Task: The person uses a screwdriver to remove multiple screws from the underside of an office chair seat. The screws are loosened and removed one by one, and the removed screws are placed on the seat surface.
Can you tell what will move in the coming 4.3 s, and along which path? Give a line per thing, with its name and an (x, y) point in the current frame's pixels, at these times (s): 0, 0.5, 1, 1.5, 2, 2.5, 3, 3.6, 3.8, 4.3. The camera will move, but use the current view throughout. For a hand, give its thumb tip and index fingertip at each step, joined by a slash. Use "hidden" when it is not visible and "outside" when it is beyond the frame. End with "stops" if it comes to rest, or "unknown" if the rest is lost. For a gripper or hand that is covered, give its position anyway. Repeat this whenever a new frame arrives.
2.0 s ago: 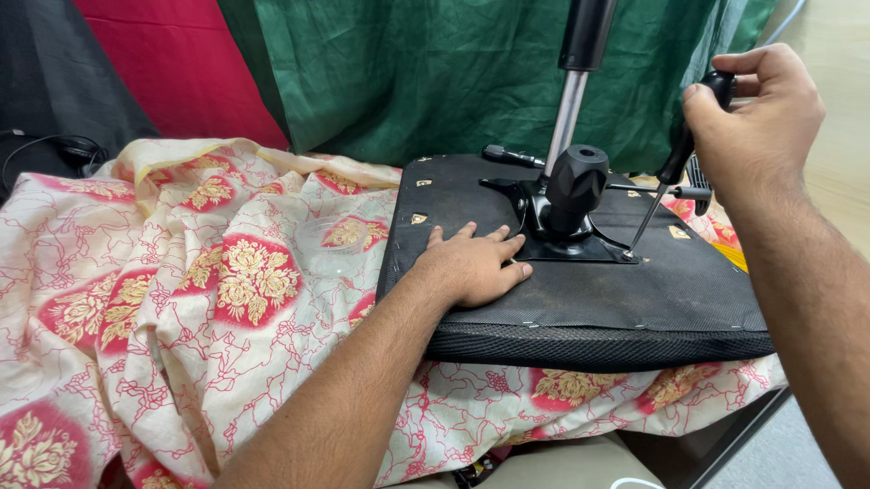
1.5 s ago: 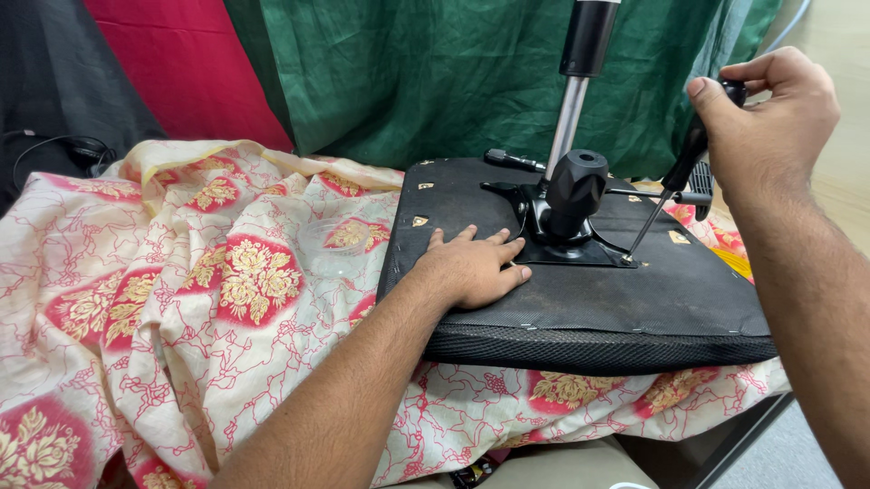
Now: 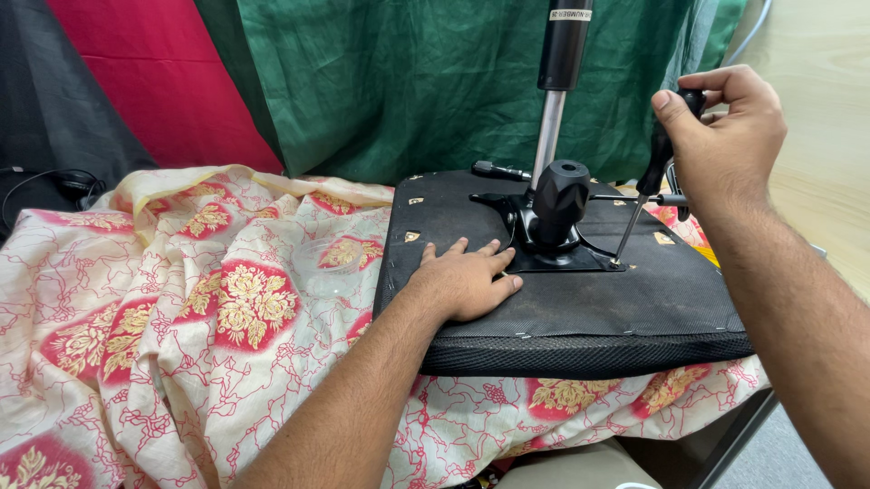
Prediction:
right hand: (661, 95)/(684, 88) (671, 96)/(685, 89) (688, 97)/(686, 87) (693, 101)/(720, 66) (670, 101)/(678, 78) (661, 96)/(682, 92) (671, 95)/(684, 93) (680, 94)/(691, 85) (672, 101)/(698, 95) (672, 95)/(678, 83)

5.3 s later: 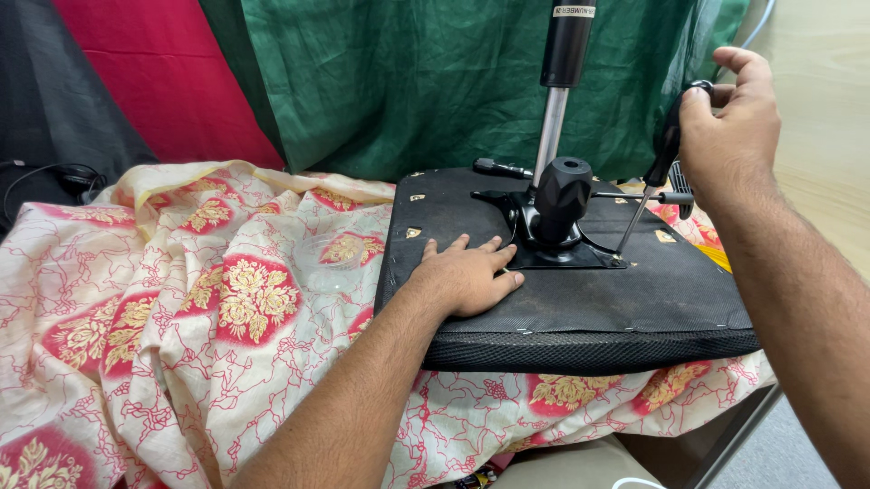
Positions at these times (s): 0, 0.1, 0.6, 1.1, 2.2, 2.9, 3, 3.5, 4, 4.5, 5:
right hand: (697, 94)/(716, 62) (690, 87)/(687, 73) (687, 100)/(714, 61) (667, 94)/(683, 74) (663, 89)/(689, 85) (661, 94)/(681, 86) (662, 91)/(676, 79) (659, 97)/(679, 83) (683, 91)/(685, 80) (686, 93)/(697, 69) (679, 96)/(706, 58)

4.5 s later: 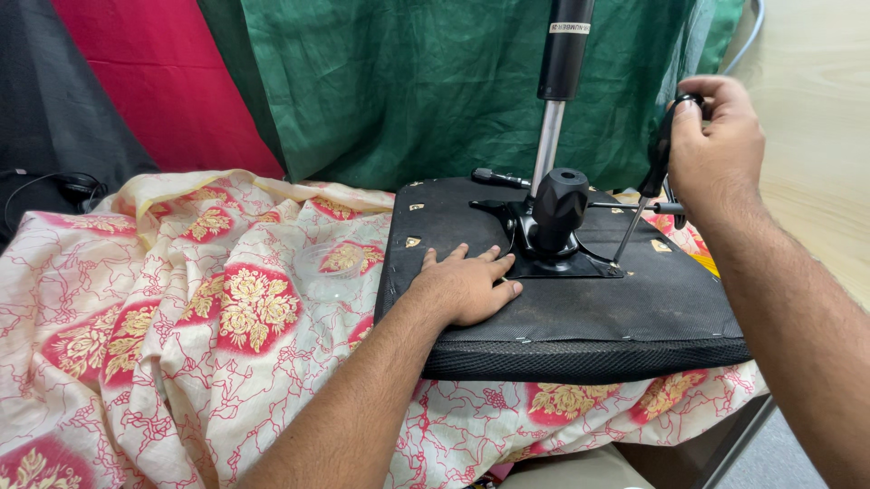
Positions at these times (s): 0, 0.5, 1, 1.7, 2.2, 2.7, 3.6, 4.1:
right hand: (683, 106)/(694, 84) (677, 109)/(702, 73) (660, 104)/(683, 91) (654, 113)/(676, 96) (682, 103)/(678, 90) (692, 101)/(695, 82) (652, 111)/(672, 95) (664, 105)/(677, 93)

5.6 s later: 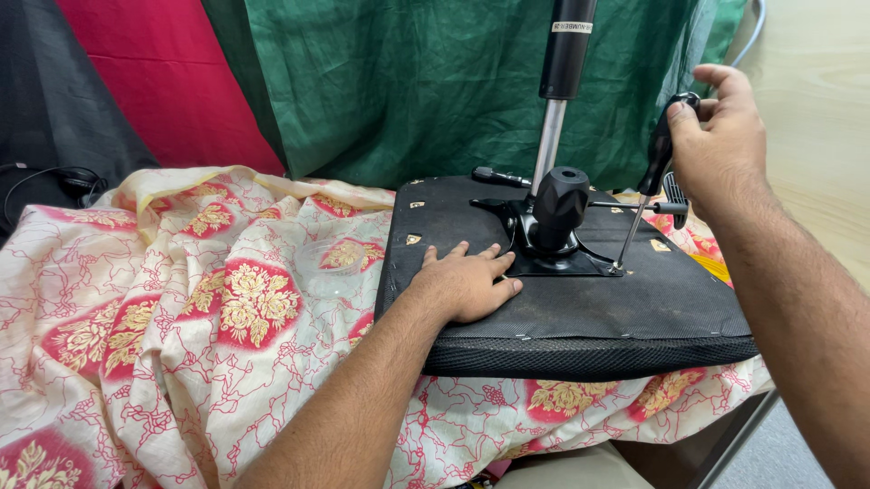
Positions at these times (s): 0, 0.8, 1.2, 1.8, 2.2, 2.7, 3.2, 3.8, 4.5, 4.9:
black-handled screwdriver: (655, 177) (662, 180) (667, 180) (646, 186) (662, 181) (631, 252) (612, 255) stops
small metal screw: (617, 265) (617, 265) (617, 265) (617, 265) (617, 265) (617, 265) (608, 262) (612, 262) (617, 229) (548, 276)
right hand: (675, 109)/(693, 79) (674, 116)/(690, 96) (691, 115)/(704, 82) (676, 131)/(698, 93) (699, 136)/(730, 120) (640, 266)/(649, 250) (607, 263)/(622, 258) (620, 269)/(617, 258) (620, 239)/(626, 228) (551, 290)/(563, 267)

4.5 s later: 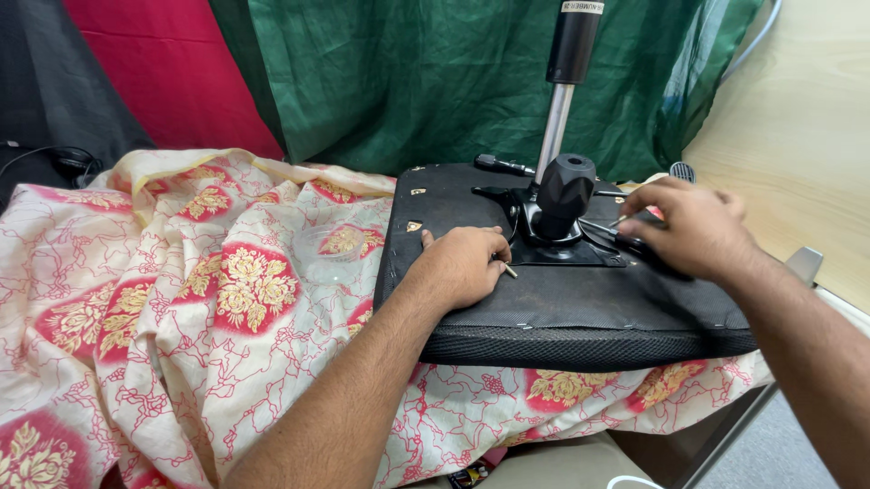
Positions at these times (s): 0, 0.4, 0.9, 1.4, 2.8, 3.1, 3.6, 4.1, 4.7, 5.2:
black-handled screwdriver: (628, 244) (628, 244) (633, 249) (557, 142) (415, 145) stops
small metal screw: (618, 221) (547, 268) (548, 276) stops
left hand: (500, 267)/(504, 263) (512, 276)/(505, 262) (443, 246)/(396, 218) (440, 252)/(408, 222) stops
right hand: (620, 232)/(627, 221) (549, 282)/(561, 259) (655, 262)/(658, 232) (591, 96)/(626, 20) (422, 109)/(433, 70) (421, 108)/(432, 70) (413, 102)/(435, 72) (420, 100)/(424, 63) (425, 87)/(434, 55) (415, 82)/(424, 74)

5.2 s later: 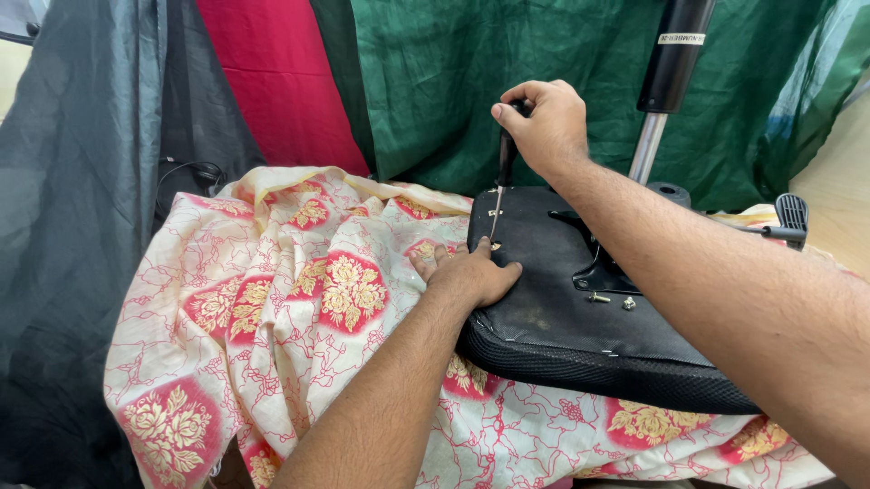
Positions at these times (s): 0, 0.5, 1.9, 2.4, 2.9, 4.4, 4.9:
right hand: (498, 111)/(507, 102) (510, 113)/(515, 98) (501, 111)/(515, 104) (506, 112)/(518, 103) (510, 112)/(512, 100) (526, 123)/(530, 103) (520, 121)/(526, 101)

